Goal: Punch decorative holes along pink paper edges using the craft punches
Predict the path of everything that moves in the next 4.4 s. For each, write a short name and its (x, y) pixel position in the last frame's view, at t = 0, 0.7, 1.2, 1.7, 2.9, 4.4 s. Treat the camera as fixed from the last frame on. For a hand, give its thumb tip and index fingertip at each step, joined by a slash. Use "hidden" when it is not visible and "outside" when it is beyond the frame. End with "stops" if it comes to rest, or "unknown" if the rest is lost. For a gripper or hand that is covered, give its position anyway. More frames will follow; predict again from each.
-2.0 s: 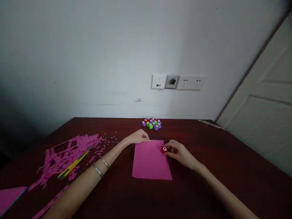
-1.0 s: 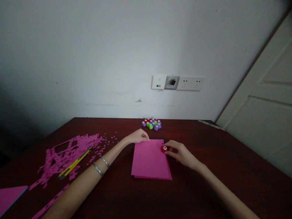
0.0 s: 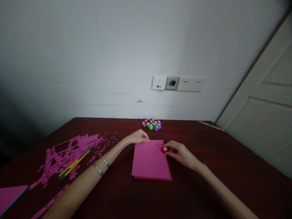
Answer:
red craft punch: (164, 149) (167, 147) (178, 142) (181, 145) (178, 147) (180, 148)
left hand: (149, 142)/(149, 143) (148, 140)/(148, 142) (147, 141)/(148, 142) (150, 144)/(149, 145) (150, 142)/(149, 143) (146, 126)/(143, 127)
right hand: (166, 153)/(163, 149) (168, 151)/(166, 148) (179, 144)/(177, 141) (181, 147)/(181, 146) (179, 145)/(178, 145) (185, 140)/(183, 143)

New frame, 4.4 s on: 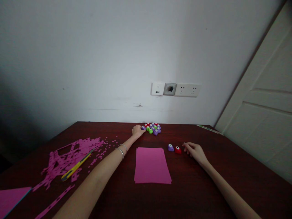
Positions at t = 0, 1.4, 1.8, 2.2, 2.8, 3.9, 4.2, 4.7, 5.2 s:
purple craft punch: (143, 128) (156, 148) (159, 152) (159, 152) (159, 153) (171, 149) (171, 148) (170, 151) (169, 154)
left hand: (146, 130)/(143, 131) (158, 153)/(156, 150) (160, 158)/(158, 154) (159, 157)/(157, 154) (161, 159)/(158, 153) (149, 162)/(145, 150) (149, 162)/(145, 149) (144, 151)/(146, 148) (143, 148)/(144, 150)
right hand: (184, 143)/(182, 147) (175, 146)/(174, 149) (161, 153)/(164, 155) (160, 154)/(163, 156) (159, 154)/(162, 155) (172, 153)/(173, 151) (172, 150)/(173, 151) (171, 152)/(172, 153) (169, 154)/(171, 156)

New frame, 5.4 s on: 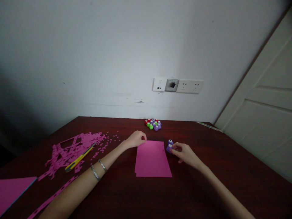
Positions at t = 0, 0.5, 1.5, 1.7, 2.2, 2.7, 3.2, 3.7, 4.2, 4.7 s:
purple craft punch: (169, 148) (170, 148) (168, 148) (167, 148) (166, 150) (167, 149) (166, 150) (164, 152) stops
left hand: (144, 141)/(146, 142) (145, 140)/(145, 140) (145, 140)/(145, 140) (145, 140)/(145, 140) (145, 140)/(145, 140) (145, 139)/(145, 139) (144, 140)/(145, 140) (144, 140)/(145, 141) (148, 143)/(147, 136) (157, 171)/(154, 145)
right hand: (170, 150)/(171, 151) (170, 151)/(170, 148) (169, 151)/(168, 149) (168, 152)/(167, 149) (169, 152)/(166, 151) (169, 152)/(167, 149) (168, 153)/(165, 151) (167, 154)/(164, 152) stops

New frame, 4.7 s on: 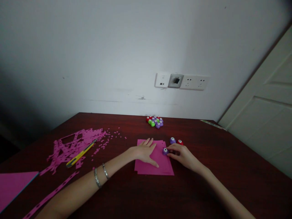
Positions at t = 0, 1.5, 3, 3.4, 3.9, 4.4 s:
left hand: (158, 169)/(156, 143) (163, 145)/(160, 152) (170, 154)/(161, 154) (163, 153)/(157, 147) (159, 163)/(157, 148) (159, 163)/(157, 149)
right hand: (168, 154)/(164, 151) (162, 146)/(170, 156) (160, 147)/(170, 158) (163, 148)/(170, 158) (170, 146)/(175, 156) (168, 156)/(165, 150)

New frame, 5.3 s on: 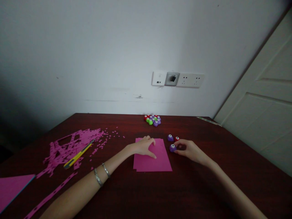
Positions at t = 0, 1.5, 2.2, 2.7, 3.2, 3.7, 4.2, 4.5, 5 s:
red craft punch: (146, 118) (146, 118) (145, 117) (145, 117) (144, 117) (142, 115) (155, 121) (156, 125) (163, 134)
left hand: (157, 160)/(155, 147) (150, 130)/(149, 130) (146, 118)/(144, 119) (147, 118)/(144, 118) (145, 118)/(144, 118) (144, 115)/(143, 116) (156, 122)/(155, 122) (155, 126)/(154, 125) (164, 136)/(163, 135)
right hand: (175, 151)/(174, 148) (185, 140)/(190, 146) (185, 139)/(189, 145) (185, 139)/(189, 145) (185, 140)/(189, 146) (186, 139)/(189, 145) (185, 140)/(189, 146) (186, 139)/(189, 145) (166, 144)/(167, 136)

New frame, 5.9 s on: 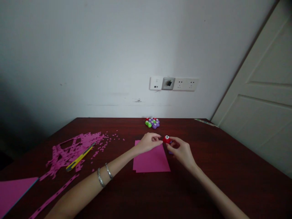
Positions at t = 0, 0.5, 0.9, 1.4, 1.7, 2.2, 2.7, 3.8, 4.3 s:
red craft punch: (167, 140) (169, 145) (166, 147) (167, 147) (165, 148) (167, 147) stops
left hand: (162, 142)/(162, 139) (142, 152)/(142, 140) (143, 152)/(142, 141) (143, 152)/(143, 139) (143, 152)/(143, 138) (142, 144)/(145, 140) (142, 140)/(142, 139) stops
right hand: (167, 143)/(167, 139) (169, 151)/(169, 147) (167, 152)/(166, 149) (168, 151)/(167, 149) (165, 153)/(164, 150) (168, 151)/(167, 149) stops

